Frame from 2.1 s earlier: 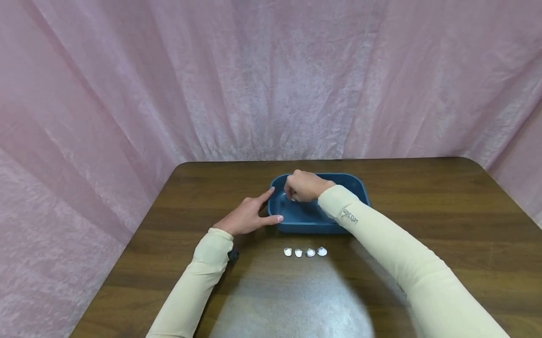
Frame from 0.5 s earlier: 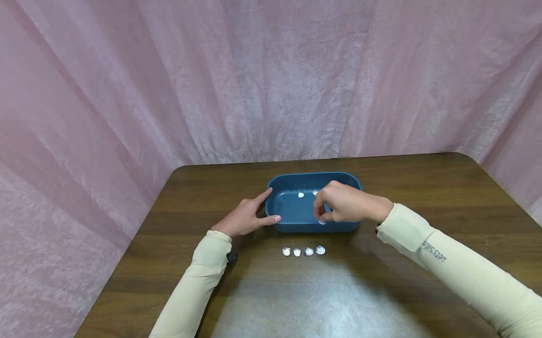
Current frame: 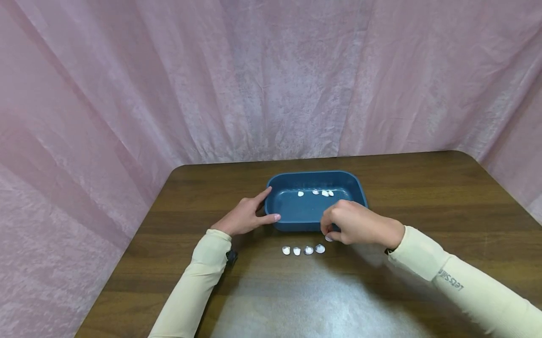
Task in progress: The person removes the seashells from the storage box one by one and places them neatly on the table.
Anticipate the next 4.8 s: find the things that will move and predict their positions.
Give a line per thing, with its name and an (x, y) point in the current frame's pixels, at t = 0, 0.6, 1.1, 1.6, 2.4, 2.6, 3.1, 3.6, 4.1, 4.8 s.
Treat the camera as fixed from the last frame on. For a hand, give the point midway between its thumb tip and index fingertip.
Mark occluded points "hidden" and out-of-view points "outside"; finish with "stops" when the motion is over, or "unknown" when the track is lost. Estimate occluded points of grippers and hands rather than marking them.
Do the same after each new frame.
small purple seashell: (329, 238) (332, 249) stops
right hand: (326, 236) (334, 245) (332, 246) (331, 244) (318, 220) (311, 207) (298, 193) stops

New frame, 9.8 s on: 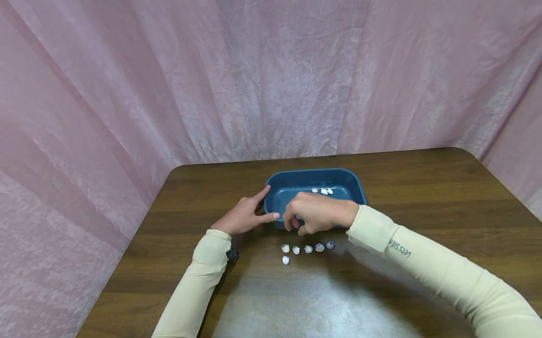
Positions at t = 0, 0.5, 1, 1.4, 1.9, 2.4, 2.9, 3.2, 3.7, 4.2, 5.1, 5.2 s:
small white seashell: (314, 190) (314, 190) (314, 190) (314, 190) (315, 192) (316, 194) (316, 195) (314, 199) (306, 217) (301, 243) (298, 262) (299, 262)
right hand: (292, 232) (298, 202) (305, 190) (308, 189) (311, 190) (312, 191) (312, 194) (310, 199) (301, 216) (297, 240) (291, 259) (291, 258)

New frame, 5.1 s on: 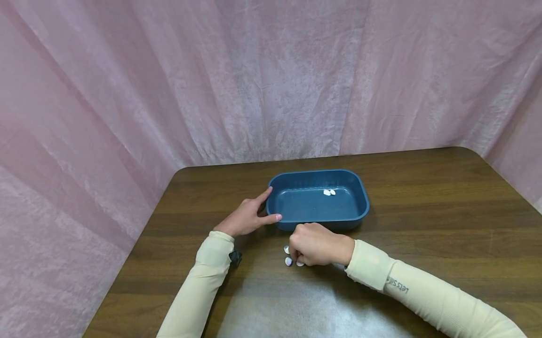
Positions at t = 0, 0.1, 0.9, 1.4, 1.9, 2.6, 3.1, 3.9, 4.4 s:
small white seashell: (327, 192) (327, 192) (327, 192) (327, 192) (327, 192) hidden hidden (319, 192) (311, 195)
right hand: (293, 260) (293, 259) (303, 225) (314, 193) (322, 186) (320, 189) (319, 188) (316, 191) (308, 196)

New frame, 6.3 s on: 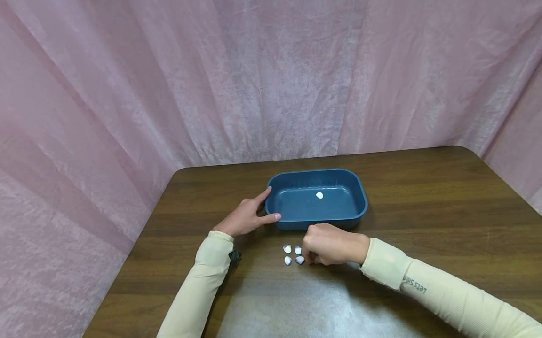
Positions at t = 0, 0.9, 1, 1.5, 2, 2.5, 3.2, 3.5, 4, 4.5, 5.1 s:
small white seashell: (319, 195) (319, 195) (319, 195) (319, 195) (319, 195) (319, 195) (319, 197) (320, 198) (321, 197) (318, 200) (312, 204)
right hand: (309, 261) (312, 234) (312, 230) (313, 205) (314, 189) (317, 191) (316, 192) (317, 196) (319, 194) (314, 192) (309, 208)

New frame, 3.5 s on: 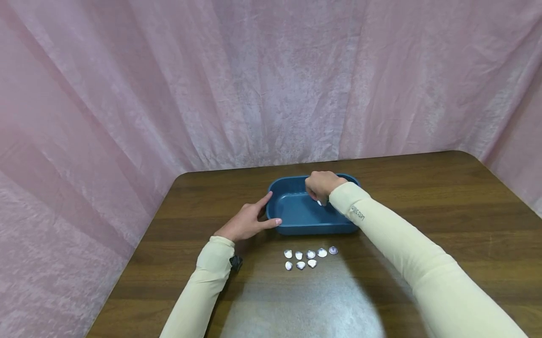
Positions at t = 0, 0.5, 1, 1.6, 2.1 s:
small white seashell: (320, 202) (322, 201) (318, 204) (312, 208) (317, 233)
right hand: (318, 200) (320, 198) (315, 196) (310, 212) (320, 233)

